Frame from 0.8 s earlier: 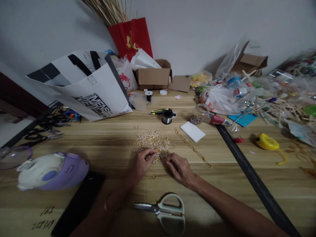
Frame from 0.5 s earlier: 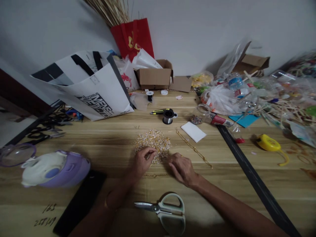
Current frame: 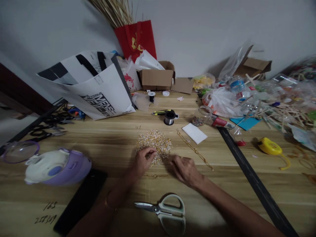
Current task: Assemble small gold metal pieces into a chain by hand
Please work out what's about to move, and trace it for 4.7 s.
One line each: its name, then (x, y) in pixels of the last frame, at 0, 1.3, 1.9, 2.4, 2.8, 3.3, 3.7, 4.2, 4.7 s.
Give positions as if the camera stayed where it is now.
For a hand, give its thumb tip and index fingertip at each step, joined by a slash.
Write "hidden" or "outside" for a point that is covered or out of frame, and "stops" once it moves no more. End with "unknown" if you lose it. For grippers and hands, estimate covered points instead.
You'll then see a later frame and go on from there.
small gold metal piece: hidden hidden (157, 155) (163, 162) (164, 162) (163, 162) (164, 163) (163, 163) hidden
left hand: (156, 153)/(157, 154) (155, 157)/(157, 159) (157, 156)/(159, 158) (165, 163)/(165, 165) (165, 163)/(164, 166) (164, 163)/(164, 166) (164, 163)/(165, 166) (163, 164)/(164, 167) (160, 158)/(160, 162)

